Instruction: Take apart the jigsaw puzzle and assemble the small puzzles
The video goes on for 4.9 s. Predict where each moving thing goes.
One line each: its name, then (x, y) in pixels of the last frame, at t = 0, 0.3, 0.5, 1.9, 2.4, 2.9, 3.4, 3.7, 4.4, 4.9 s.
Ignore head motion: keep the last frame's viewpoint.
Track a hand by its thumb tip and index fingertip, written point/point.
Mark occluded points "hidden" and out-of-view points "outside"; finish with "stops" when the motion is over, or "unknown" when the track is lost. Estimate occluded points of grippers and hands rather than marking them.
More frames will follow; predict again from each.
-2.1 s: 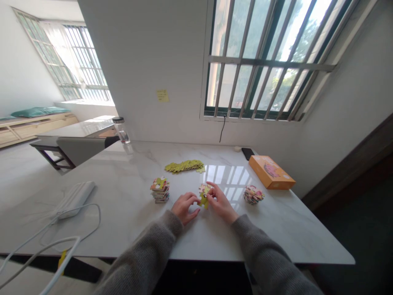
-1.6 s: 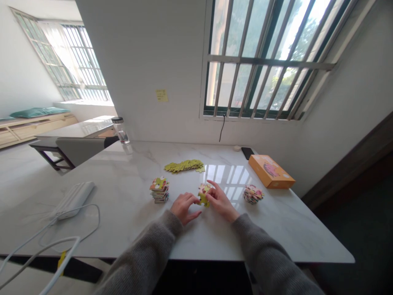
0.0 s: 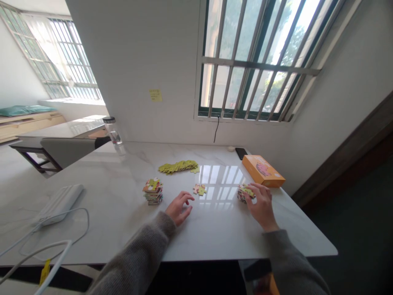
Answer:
pink and green jigsaw piece: (200, 189) (200, 189) (199, 190) (238, 187) (246, 191) stops
green and white jigsaw piece: hidden hidden hidden (199, 189) (199, 189) (198, 189) (198, 196) (197, 197) (201, 196) (199, 194)
left hand: (190, 207)/(194, 202) (190, 206)/(194, 203) (190, 207)/(193, 204) (190, 209)/(195, 199) (190, 208)/(194, 202) (190, 207)/(194, 206) (194, 201)/(197, 193) stops
right hand: (244, 193)/(244, 189) (206, 201)/(202, 195) (201, 195)/(199, 188) (240, 195)/(241, 190) (242, 195)/(241, 190) (203, 194)/(199, 187) (206, 196)/(200, 196) (202, 203)/(199, 193) (201, 193)/(203, 194) (202, 195)/(203, 189)

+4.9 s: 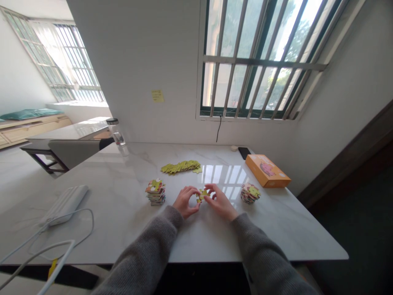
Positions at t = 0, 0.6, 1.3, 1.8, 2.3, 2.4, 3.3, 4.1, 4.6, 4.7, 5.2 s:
green and white jigsaw piece: (202, 195) (228, 191) (250, 191) stops
pile of green-backed jigsaw pieces: (181, 167) (181, 167) (181, 167) (181, 167) (179, 165) (180, 165) (203, 175) (200, 184) (203, 182) (202, 181) (203, 179)
left hand: (198, 204)/(200, 196) (196, 206)/(201, 193) (197, 205)/(203, 196) (190, 198)/(193, 197) (189, 204)/(190, 198) (189, 205)/(190, 198) (193, 200)/(190, 184) (200, 200)/(193, 185) (204, 197)/(200, 182) (202, 195)/(200, 183) (193, 194)/(198, 185)
right hand: (205, 196)/(205, 190) (230, 198)/(230, 191) (245, 195)/(245, 191) (197, 184)/(194, 179) (169, 170)/(169, 167) (164, 174)/(162, 168) (192, 184)/(190, 176) (210, 177)/(213, 174) (211, 182)/(211, 173) (209, 186)/(209, 175) (208, 190)/(203, 181)

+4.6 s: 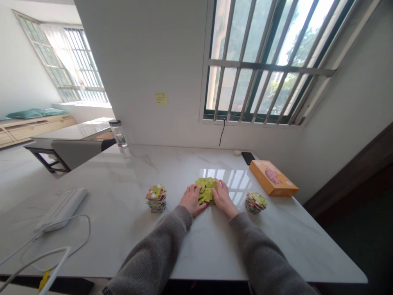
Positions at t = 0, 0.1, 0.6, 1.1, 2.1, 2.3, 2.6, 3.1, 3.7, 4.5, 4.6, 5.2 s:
handful of colorful jigsaw pieces: hidden hidden (199, 195) (198, 191) (191, 184) (191, 185) (201, 196) (200, 201) (208, 217) (206, 222) stops
orange jigsaw piece: hidden hidden hidden hidden hidden hidden hidden hidden (214, 212) (211, 207) (210, 207) (205, 201)
left hand: (206, 204)/(203, 189) (204, 202)/(203, 189) (195, 201)/(200, 192) (197, 193)/(198, 190) (190, 188)/(189, 187) (190, 188)/(188, 187) (198, 196)/(196, 193) (197, 200)/(200, 196) (202, 218)/(204, 208) (205, 211)/(206, 201) (204, 209)/(205, 199) (203, 211)/(203, 194)
right hand: (214, 189)/(214, 179) (212, 193)/(212, 181) (211, 197)/(206, 187) (212, 191)/(208, 183) (198, 210)/(196, 197) (204, 198)/(204, 194) (214, 194)/(210, 189) (209, 209)/(204, 207) (219, 212)/(210, 200) (213, 201)/(212, 194) (213, 201)/(212, 193) (208, 211)/(210, 195)

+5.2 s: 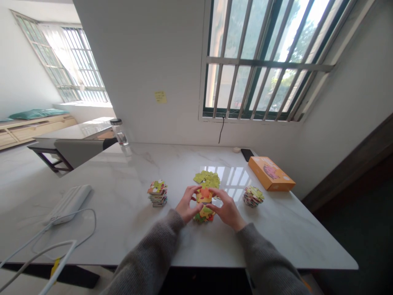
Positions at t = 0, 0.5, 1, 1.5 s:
orange jigsaw piece: (204, 195) (204, 199) (158, 182) (157, 185)
left hand: (202, 204)/(202, 188) (198, 210)/(203, 203) (151, 192)/(154, 188) (151, 193)/(154, 188)
right hand: (207, 204)/(209, 189) (210, 203)/(210, 189) (211, 201)/(207, 192) (210, 204)/(205, 200)

